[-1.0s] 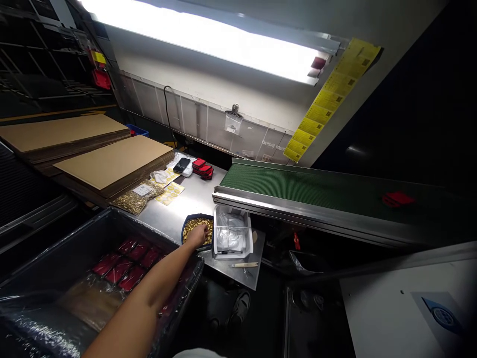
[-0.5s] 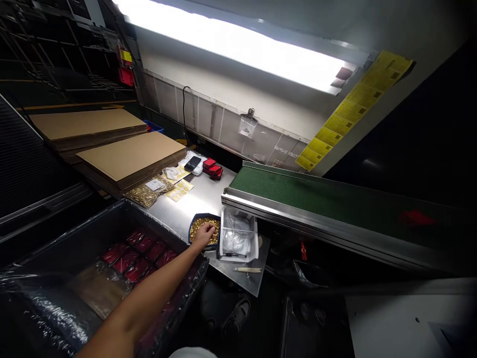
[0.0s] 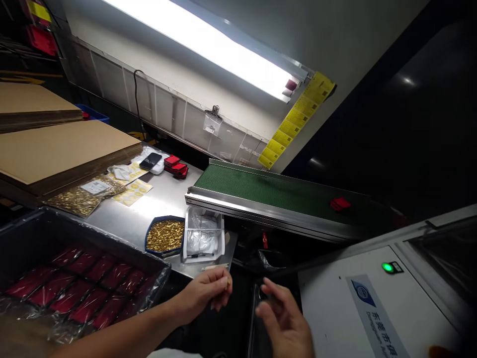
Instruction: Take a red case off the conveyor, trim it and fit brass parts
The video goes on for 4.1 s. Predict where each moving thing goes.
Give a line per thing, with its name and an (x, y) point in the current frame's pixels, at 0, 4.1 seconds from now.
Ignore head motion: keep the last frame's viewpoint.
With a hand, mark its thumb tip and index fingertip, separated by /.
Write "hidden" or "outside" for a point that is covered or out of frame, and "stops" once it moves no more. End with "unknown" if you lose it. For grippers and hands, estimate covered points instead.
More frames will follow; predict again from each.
right hand: (265, 300)/(267, 283) outside

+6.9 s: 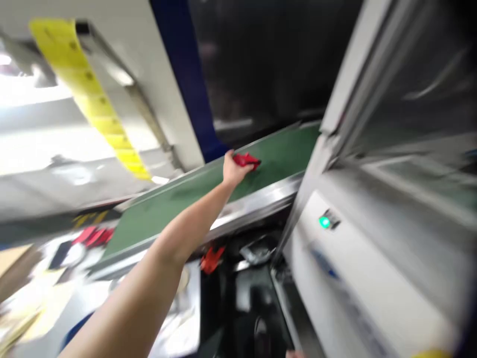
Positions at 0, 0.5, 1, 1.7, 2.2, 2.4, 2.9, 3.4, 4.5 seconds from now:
red and black plastic case: (247, 161) outside outside outside outside outside outside outside outside
half-round wooden scraper: hidden (175, 289) (141, 327) outside outside outside outside outside outside
left hand: (251, 173)/(233, 157) outside outside outside outside outside outside outside outside

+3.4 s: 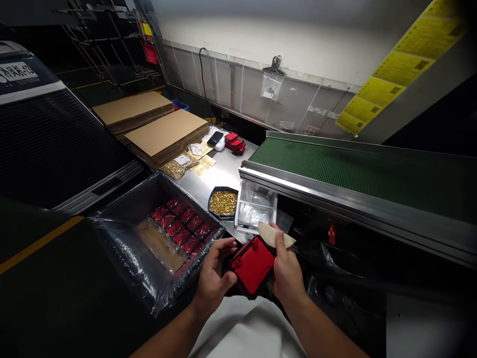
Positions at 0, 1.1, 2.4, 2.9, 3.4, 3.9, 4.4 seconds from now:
red and black plastic case: (253, 266) (243, 259) (238, 271) (247, 271) (258, 281) (253, 280) (240, 281)
left hand: (231, 263)/(232, 240) (247, 270)/(243, 238) (259, 299)/(236, 245) (267, 310)/(250, 246) (256, 319)/(248, 251) (220, 266)/(240, 249) (222, 251)/(234, 246)
right hand: (281, 230)/(273, 223) (274, 233)/(277, 219) (277, 222)/(279, 215) (267, 280)/(259, 248) (260, 327)/(266, 254) (252, 311)/(271, 248) (248, 262)/(244, 277)

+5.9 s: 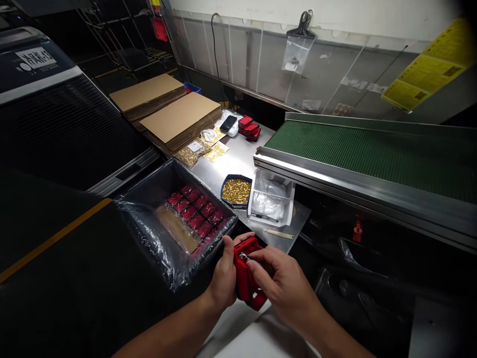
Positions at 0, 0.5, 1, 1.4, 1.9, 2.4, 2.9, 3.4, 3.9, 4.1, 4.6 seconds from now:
red and black plastic case: (250, 273) (254, 277) (255, 282) (258, 288) (263, 301) (262, 306) (258, 290) (276, 285) (276, 287) (275, 280) (288, 269)
metal nail clipper: (246, 259) (249, 262) (253, 260) (250, 262) (258, 266) (255, 271) (283, 297) (294, 250) (284, 246) (295, 239) (315, 243)
left hand: (224, 234)/(252, 235) (227, 237)/(256, 236) (228, 236)/(259, 241) (235, 239)/(264, 244) (243, 241)/(274, 259) (244, 245)/(268, 270) (235, 245)/(265, 256) (263, 282)/(269, 256) (293, 316)/(274, 270) (286, 307)/(271, 267) (272, 282)/(269, 260)
right hand: (251, 263)/(246, 264) (257, 265)/(253, 272) (261, 273)/(255, 257) (260, 272)/(252, 259) (267, 272)/(256, 258) (267, 276)/(253, 265) (288, 309)/(282, 290) (302, 246)/(291, 258) (292, 243)/(283, 256) (302, 239)/(288, 251) (324, 240)/(310, 254)

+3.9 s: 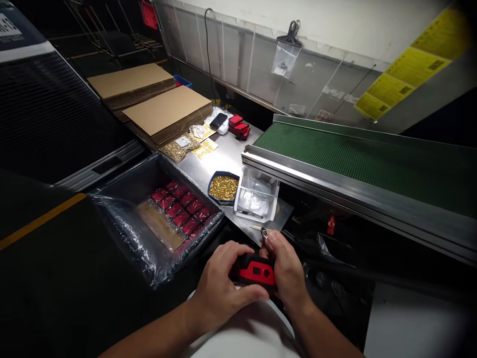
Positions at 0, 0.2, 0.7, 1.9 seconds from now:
red and black plastic case: (255, 271) (255, 266) (267, 256) (253, 263)
metal nail clipper: (265, 235) (275, 229) (292, 232) (268, 241)
left hand: (269, 295)/(254, 257) (263, 288)/(251, 254) (251, 266)/(250, 248) (260, 279)/(255, 234)
right hand: (271, 232)/(264, 245) (281, 229)/(268, 240) (300, 229)/(287, 242) (272, 236)/(272, 244)

